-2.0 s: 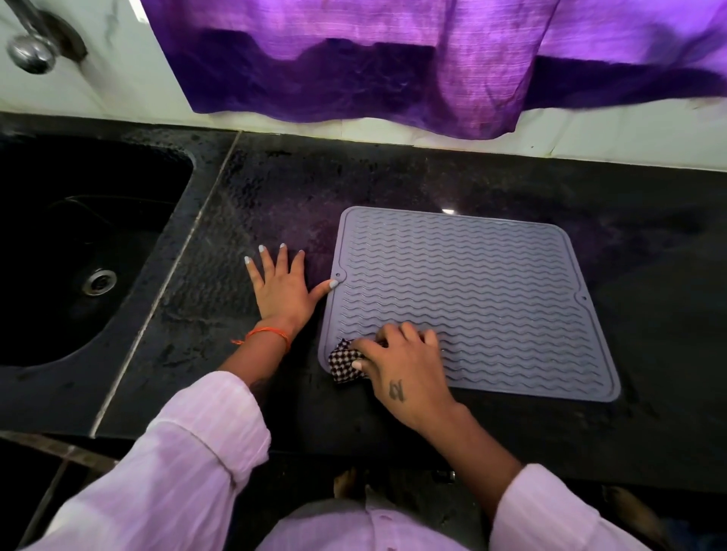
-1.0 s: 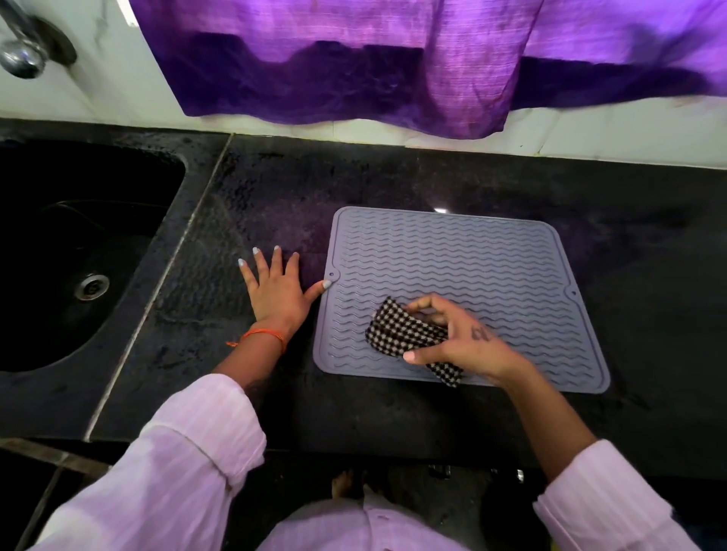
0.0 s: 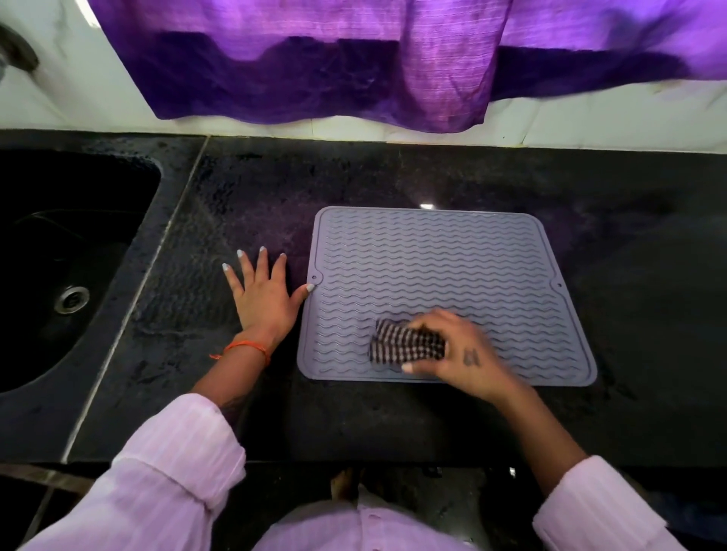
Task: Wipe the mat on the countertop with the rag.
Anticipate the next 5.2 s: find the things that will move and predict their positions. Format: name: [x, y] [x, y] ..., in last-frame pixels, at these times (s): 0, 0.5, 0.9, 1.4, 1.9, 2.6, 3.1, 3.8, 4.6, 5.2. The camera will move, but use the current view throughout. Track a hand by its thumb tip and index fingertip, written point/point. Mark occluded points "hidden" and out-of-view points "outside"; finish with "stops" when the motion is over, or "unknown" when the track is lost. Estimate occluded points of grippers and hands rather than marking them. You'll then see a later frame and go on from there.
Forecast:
black and white checkered rag: [403, 344] [403, 356] [405, 305] [407, 263] [412, 212] [439, 216] [445, 254] [453, 335] [491, 347] [488, 285]
left hand: [310, 279]/[278, 251] [331, 271]/[325, 244] [369, 255]/[356, 229] [373, 256]/[358, 231] [375, 256]/[359, 233] [375, 257]/[359, 236] [375, 258]/[359, 235] [373, 257]/[358, 234] [413, 254]/[393, 228] [429, 269]/[412, 240]
right hand: [400, 369]/[402, 330] [413, 363]/[401, 330] [422, 309]/[409, 283] [419, 268]/[410, 247] [428, 219]/[418, 195] [459, 227]/[450, 204] [466, 268]/[456, 241] [478, 346]/[464, 318] [523, 358]/[507, 330] [518, 289]/[505, 267]

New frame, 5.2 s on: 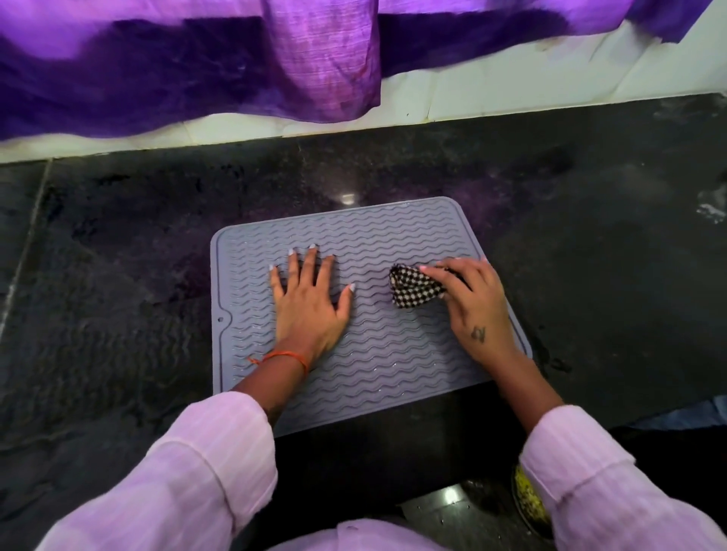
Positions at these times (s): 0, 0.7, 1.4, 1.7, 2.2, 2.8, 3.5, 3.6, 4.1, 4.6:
black and white checkered rag: [416, 286] [390, 233] [408, 192] [426, 190] [443, 199] [463, 245] [483, 306] [483, 310] [418, 338] [338, 368]
left hand: [350, 283]/[328, 251] [351, 282]/[330, 252] [350, 282]/[329, 252] [350, 282]/[329, 252] [350, 282]/[329, 251] [351, 284]/[330, 252] [348, 283]/[326, 253] [348, 284]/[326, 253] [308, 296]/[300, 269] [225, 319]/[222, 296]
right hand: [445, 285]/[429, 264] [418, 233]/[398, 215] [431, 198]/[418, 180] [451, 199]/[442, 178] [460, 211]/[459, 191] [477, 265]/[482, 239] [496, 333]/[502, 304] [494, 344]/[499, 314] [429, 371]/[436, 334] [353, 405]/[357, 358]

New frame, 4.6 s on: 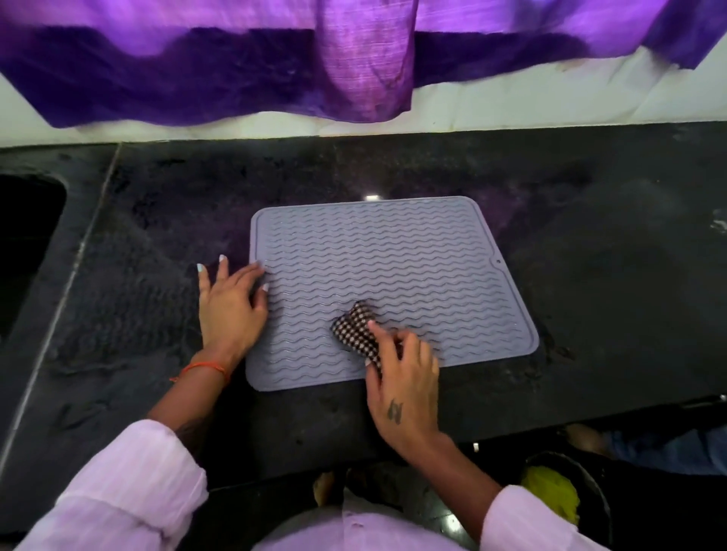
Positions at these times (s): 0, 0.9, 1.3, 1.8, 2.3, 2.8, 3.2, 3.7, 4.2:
black and white checkered rag: [359, 332] [256, 388] [252, 349] [255, 276] [255, 215] [264, 208] [284, 207] [377, 201] [493, 206]
left hand: [261, 285]/[260, 265] [238, 259]/[262, 268] [218, 258]/[244, 251] [210, 259]/[211, 244] [249, 257]/[232, 236] [250, 263]/[242, 249] stops
right hand: [370, 364]/[376, 326] [287, 397]/[258, 373] [286, 347]/[261, 325] [280, 282]/[263, 260] [271, 238]/[252, 203] [276, 232]/[259, 194] [294, 232]/[274, 203] [379, 225]/[371, 194] [487, 223]/[492, 197]

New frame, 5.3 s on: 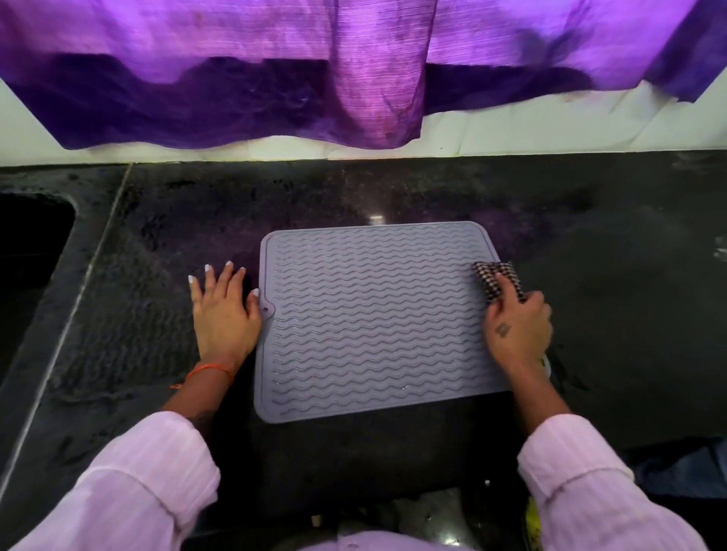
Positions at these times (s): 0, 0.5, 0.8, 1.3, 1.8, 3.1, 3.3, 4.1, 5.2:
black and white checkered rag: [498, 281] [287, 352] [282, 361] [502, 326] [481, 316] [321, 338] [322, 341] [335, 336] [269, 360]
left hand: [252, 292]/[237, 272] [255, 291]/[235, 273] [253, 291]/[232, 273] [254, 290]/[234, 274] [255, 291]/[236, 274] [253, 290]/[238, 271] [254, 290]/[238, 272] [254, 287]/[233, 264] [260, 282]/[235, 248]
right hand: [494, 305]/[504, 278] [289, 385]/[289, 352] [291, 404]/[286, 365] [507, 355]/[510, 328] [474, 313]/[478, 300] [308, 340]/[309, 318] [307, 337]/[310, 322] [313, 350]/[312, 327] [270, 377]/[263, 349]

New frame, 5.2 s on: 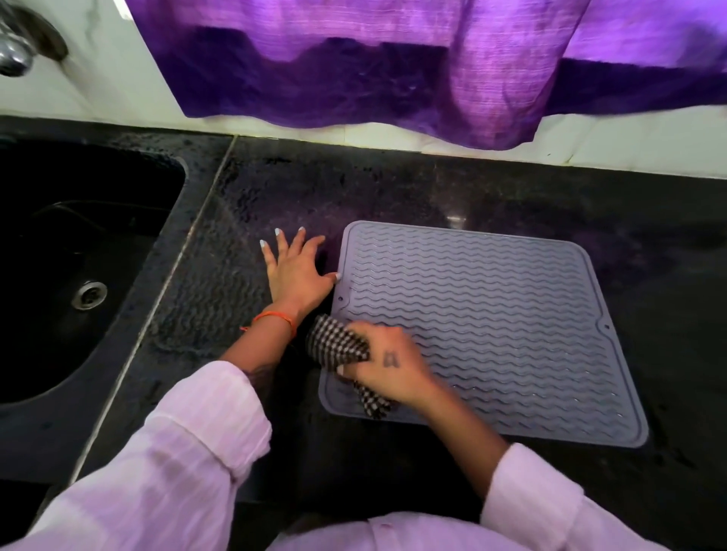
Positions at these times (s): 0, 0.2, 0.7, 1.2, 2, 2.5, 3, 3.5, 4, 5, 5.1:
black and white checkered rag: [341, 351] [336, 414] [483, 299] [437, 250] [445, 234] [466, 225] [451, 231] [456, 291] [462, 281] [474, 286] [463, 280]
left hand: [338, 269]/[320, 232] [338, 269]/[318, 235] [337, 269]/[329, 234] [347, 287]/[344, 247] [340, 288]/[344, 252] stops
right hand: [340, 368]/[336, 339] [336, 426]/[330, 409] [490, 282]/[455, 276] [427, 260]/[435, 230] [453, 237]/[447, 217] [480, 226]/[467, 210] [465, 224]/[452, 214] [453, 277]/[441, 261] [456, 267]/[445, 255] [457, 261]/[455, 263] [433, 269]/[446, 263]

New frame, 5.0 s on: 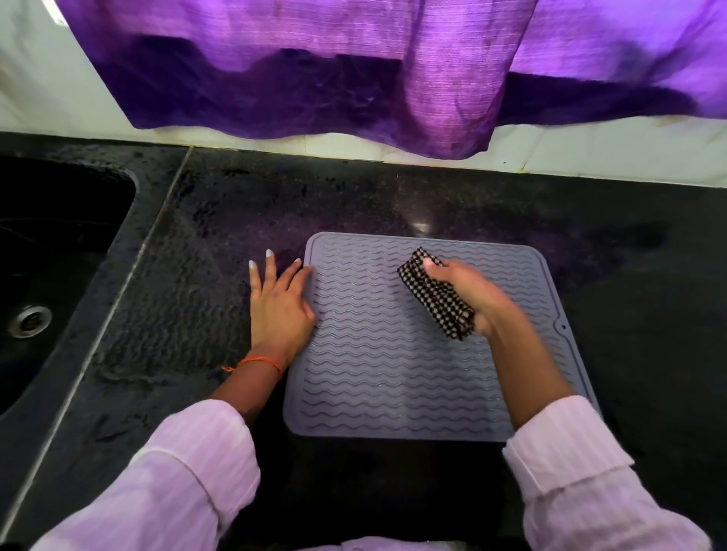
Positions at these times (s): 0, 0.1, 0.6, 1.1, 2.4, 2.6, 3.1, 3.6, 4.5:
black and white checkered rag: [437, 294] [427, 289] [401, 279] [363, 291] [546, 306] [564, 288] [531, 255] [414, 238] [287, 333]
left hand: [299, 299]/[304, 265] [300, 299]/[305, 265] [299, 300]/[305, 267] [299, 300]/[305, 267] [300, 298]/[303, 270] [302, 296]/[302, 270] [299, 296]/[302, 271] [295, 295]/[279, 270] [248, 279]/[237, 259]
right hand: [420, 270]/[418, 272] [396, 280]/[409, 273] [396, 283]/[402, 265] [365, 293]/[370, 275] [529, 279]/[522, 284] [554, 281]/[567, 278] [527, 257]/[533, 254] [411, 243]/[417, 229] [296, 351]/[285, 319]

